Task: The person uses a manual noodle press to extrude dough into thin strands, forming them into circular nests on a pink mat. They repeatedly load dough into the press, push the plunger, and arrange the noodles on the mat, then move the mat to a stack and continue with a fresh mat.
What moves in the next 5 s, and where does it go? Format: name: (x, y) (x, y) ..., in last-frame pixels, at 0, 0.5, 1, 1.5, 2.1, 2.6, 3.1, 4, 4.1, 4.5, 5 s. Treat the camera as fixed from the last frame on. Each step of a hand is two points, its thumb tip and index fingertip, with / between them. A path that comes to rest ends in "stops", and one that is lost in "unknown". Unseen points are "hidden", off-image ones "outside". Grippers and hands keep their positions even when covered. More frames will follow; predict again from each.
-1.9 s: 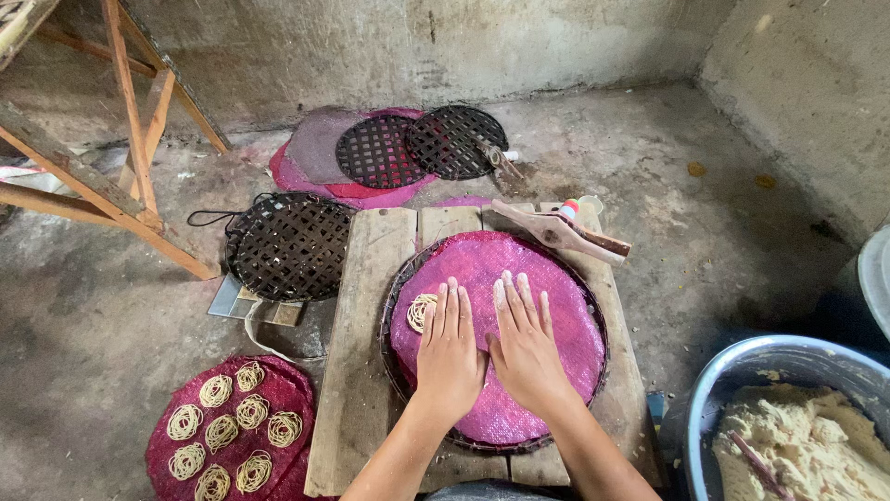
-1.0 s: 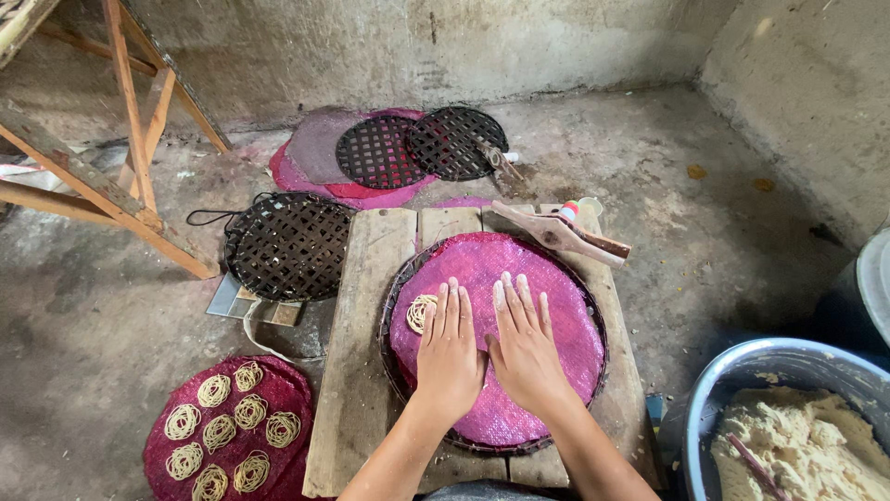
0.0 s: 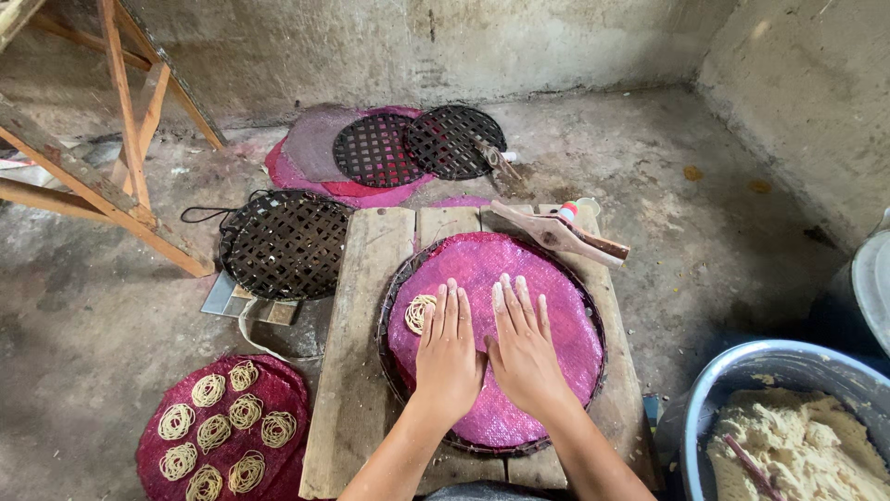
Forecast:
wooden noodle press barrel with green nozzle: (558, 230) (558, 230) (558, 230) (560, 222) (513, 453) (566, 329) (737, 398) (711, 369) (724, 378) (751, 393) (702, 379)
wooden press handle with white plunger: (549, 234) (549, 234) (549, 234) (549, 221) (562, 488) (774, 485) (856, 394) (799, 339) (813, 350) (839, 361) (786, 350)
blue basin of dough: (797, 441) (797, 441) (797, 441) (797, 441) (797, 441) (797, 441) (797, 441) (797, 441) (797, 441) (797, 441) outside
left hand: (477, 345)/(457, 291) (477, 345)/(457, 291) (475, 351)/(465, 299) (467, 361)/(458, 311) outside/(530, 468) (543, 385)/(566, 378) (719, 437)/(724, 434) (703, 402)/(712, 382) (717, 411)/(726, 397) (749, 424)/(756, 413) (694, 412)/(702, 397)
right hand: (493, 339)/(501, 287) (494, 341)/(500, 287) (521, 276)/(545, 225) (565, 235)/(585, 217) outside/(581, 428) outside/(820, 488) outside outside outside outside outside

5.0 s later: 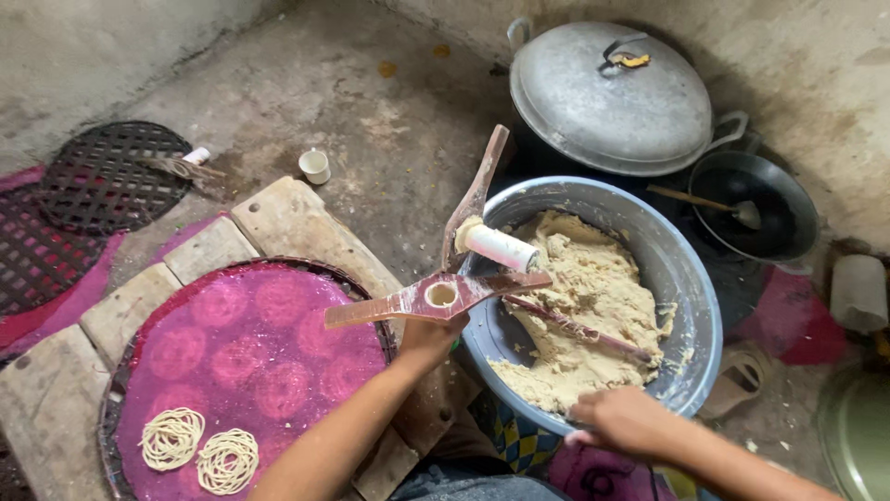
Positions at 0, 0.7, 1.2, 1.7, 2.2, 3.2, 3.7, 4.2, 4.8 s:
wooden noodle press barrel with green nozzle: (441, 296) (405, 302) (422, 297) (433, 293) (447, 266) (457, 247) (458, 244) (463, 253) (466, 255)
wooden press handle with white plunger: (470, 232) (432, 232) (452, 227) (462, 224) (474, 202) (486, 187) (481, 186) (492, 194) (495, 196)
wooden dough stick: (576, 328) (576, 328) (572, 291) (576, 288) (600, 269) stops
blue basin of dough: (588, 308) (576, 294) (572, 283) stops
left hand: (464, 314)/(463, 297) (440, 316)/(437, 301) (453, 307)/(450, 299) (460, 308)/(458, 300) (474, 273)/(468, 258) (482, 253)/(475, 236) (484, 251)/(478, 238) (487, 262)/(482, 244) (490, 263)/(481, 249)
right hand: (573, 440)/(576, 418) (465, 353)/(485, 352) (586, 308)/(582, 297) (601, 302)/(578, 279) (551, 389)/(525, 332) (506, 326)/(480, 286) (433, 285)/(416, 285) (522, 365)/(528, 343) (511, 279)/(503, 278)

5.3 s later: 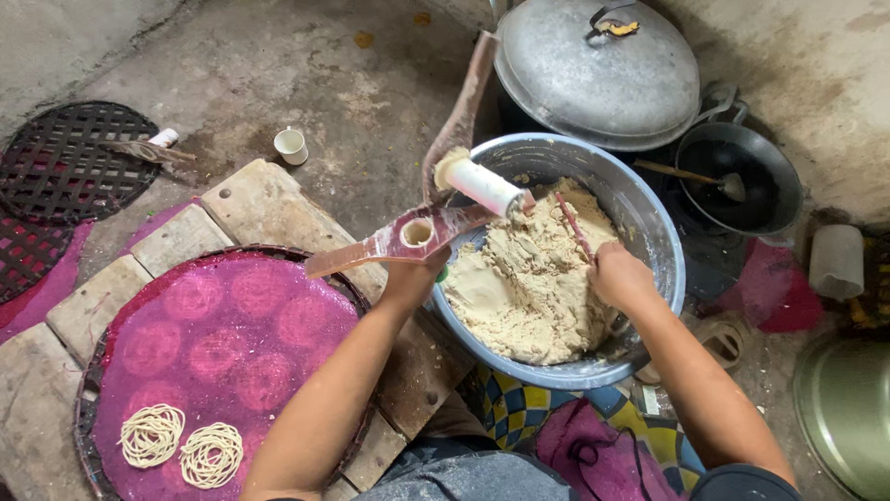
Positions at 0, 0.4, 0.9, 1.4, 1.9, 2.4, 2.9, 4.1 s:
wooden noodle press barrel with green nozzle: (416, 234) (442, 243) (443, 242) (457, 276) (441, 259) (459, 252) (443, 243) (456, 231)
wooden press handle with white plunger: (453, 166) (467, 175) (471, 176) (532, 232) (511, 205) (526, 216) (508, 202) (521, 184)
wooden dough stick: (587, 246) (521, 271) (527, 332) (578, 266) (568, 252) (589, 263) (600, 257) (588, 255)
small lump of dough: hidden hidden (472, 312) (496, 267) (454, 225) (490, 248) (463, 240) (483, 227)
left hand: (447, 251)/(445, 245) (470, 245)/(459, 235) (472, 237)/(460, 225) (493, 283)/(488, 246) (474, 270)/(465, 241) (493, 271)/(488, 223) (489, 262)/(486, 244) (491, 235)/(490, 198)
right hand: (595, 269)/(607, 260) (539, 277)/(519, 266) (528, 332)/(514, 320) (582, 265)/(577, 256) (580, 267)/(572, 238) (610, 272)/(594, 250) (615, 278)/(600, 262) (611, 269)/(588, 251)

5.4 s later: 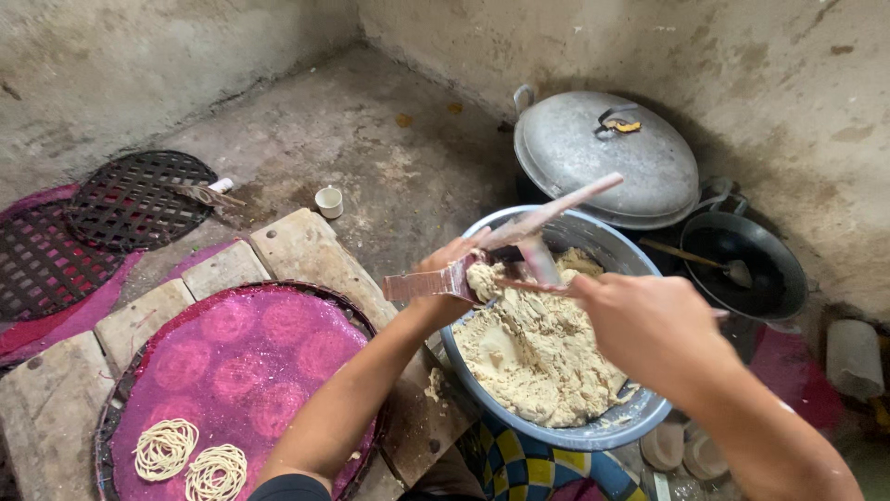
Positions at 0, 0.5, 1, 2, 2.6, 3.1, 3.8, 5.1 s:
wooden noodle press barrel with green nozzle: (466, 280) (465, 270) (502, 270) (361, 296) (302, 387) (293, 385) (273, 383) (203, 433)
wooden press handle with white plunger: (526, 230) (519, 215) (549, 200) (389, 219) (326, 311) (308, 301) (280, 297) (191, 337)
wooden dough stick: (573, 292) (541, 283) (565, 308) (542, 379) stops
small lump of dough: (484, 280) (488, 269) (525, 271) (362, 292) (301, 386) (292, 383) (271, 382) (206, 429)
left hand: (496, 275)/(487, 227) (498, 267)/(487, 231) (513, 266)/(497, 204) (384, 300)/(356, 253) (330, 386)/(285, 333) (307, 379)/(290, 351) (297, 379)/(269, 351) (238, 419)/(205, 402)
right hand: (592, 305)/(581, 289) (564, 314)/(551, 299) (563, 327)/(560, 296) (422, 403)/(417, 391) (337, 415)/(295, 359) (340, 389)/(288, 393) (329, 396)/(257, 389) (310, 382)/(292, 382)

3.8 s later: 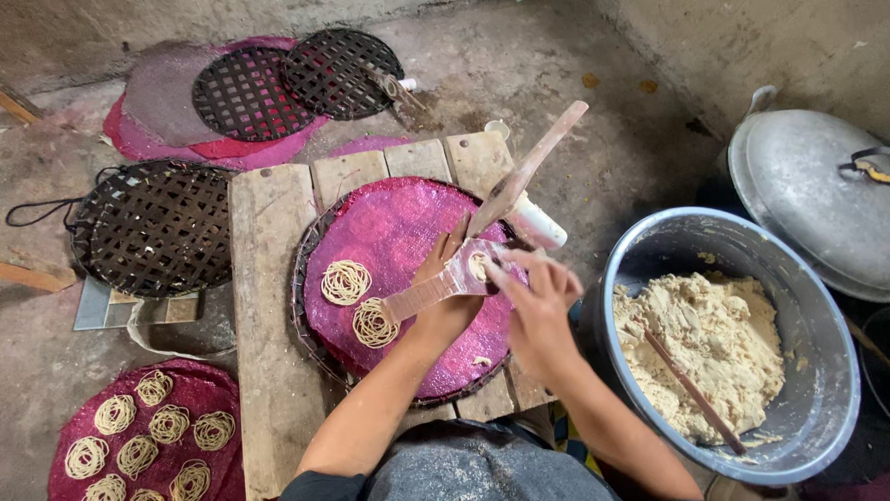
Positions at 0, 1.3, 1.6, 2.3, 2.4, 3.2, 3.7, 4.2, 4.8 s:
wooden noodle press barrel with green nozzle: (473, 269) (409, 281) (437, 285) (467, 330) (470, 331) (492, 300) (577, 283) (508, 278) (411, 319)
wooden press handle with white plunger: (510, 198) (429, 199) (471, 213) (584, 300) (591, 326) (562, 308) (633, 307) (565, 290) (453, 281)
round woven tray with pink mat: (410, 291) (410, 291) (410, 291) (410, 291) (410, 291) (410, 291) (422, 294) (447, 300) (438, 299)
small lump of dough: (480, 266) (411, 280) (440, 282) (473, 332) hidden hidden hidden hidden hidden
left hand: (492, 274)/(481, 239) (436, 283)/(419, 257) (455, 289)/(442, 257) (494, 367)/(499, 332) (498, 361)/(493, 331) (470, 325)/(498, 282) (328, 197)/(333, 202) (337, 360)/(318, 322) (290, 261)/(319, 241)
right hand: (526, 301)/(481, 265) (503, 282)/(491, 274) (480, 309)/(449, 285) (593, 291)/(609, 232) (584, 323)/(602, 285) (589, 390)/(549, 347) (590, 385)/(563, 324) (553, 368)/(547, 324) (494, 293)/(491, 311)

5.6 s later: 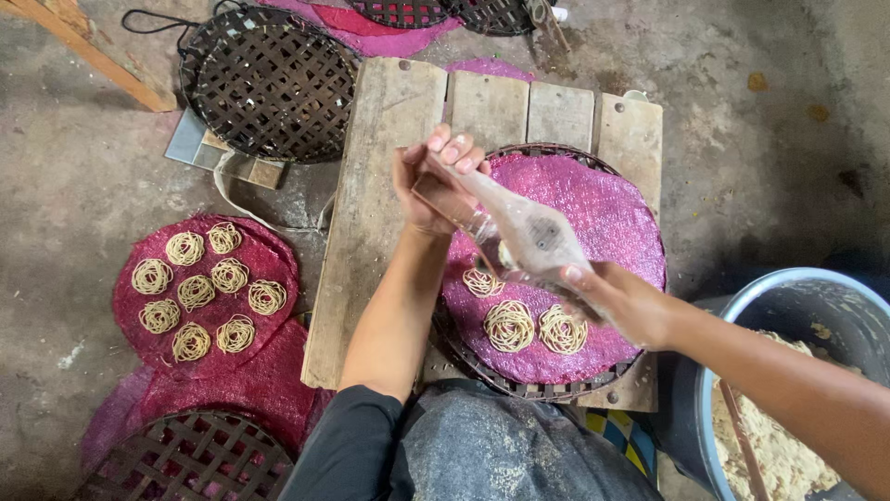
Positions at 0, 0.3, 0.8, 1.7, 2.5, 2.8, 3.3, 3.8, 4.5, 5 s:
wooden noodle press barrel with green nozzle: (503, 250) (519, 256) (513, 237) (506, 194) (521, 178) (527, 177) (547, 184) (632, 144) (697, 165) (702, 199)
wooden press handle with white plunger: (540, 238) (553, 240) (553, 227) (539, 177) (548, 159) (556, 162) (585, 171) (693, 135) (758, 169) (767, 211)
left hand: (406, 148)/(432, 158) (421, 157)/(445, 162) (459, 196)/(487, 227) (401, 84)/(429, 103) (417, 78)/(447, 92) (458, 121)/(491, 145) (493, 118)/(523, 112) (512, 189)/(534, 192) (469, 160)/(482, 154) (493, 164)/(487, 153)
right hand: (573, 265)/(577, 309) (587, 265)/(598, 319) (586, 258)/(572, 279) (571, 196)/(572, 247) (581, 180)/(589, 214) (591, 182)/(577, 205) (618, 194)/(583, 222) (726, 164)/(677, 205) (801, 204)/(678, 213) (806, 258)/(677, 253)

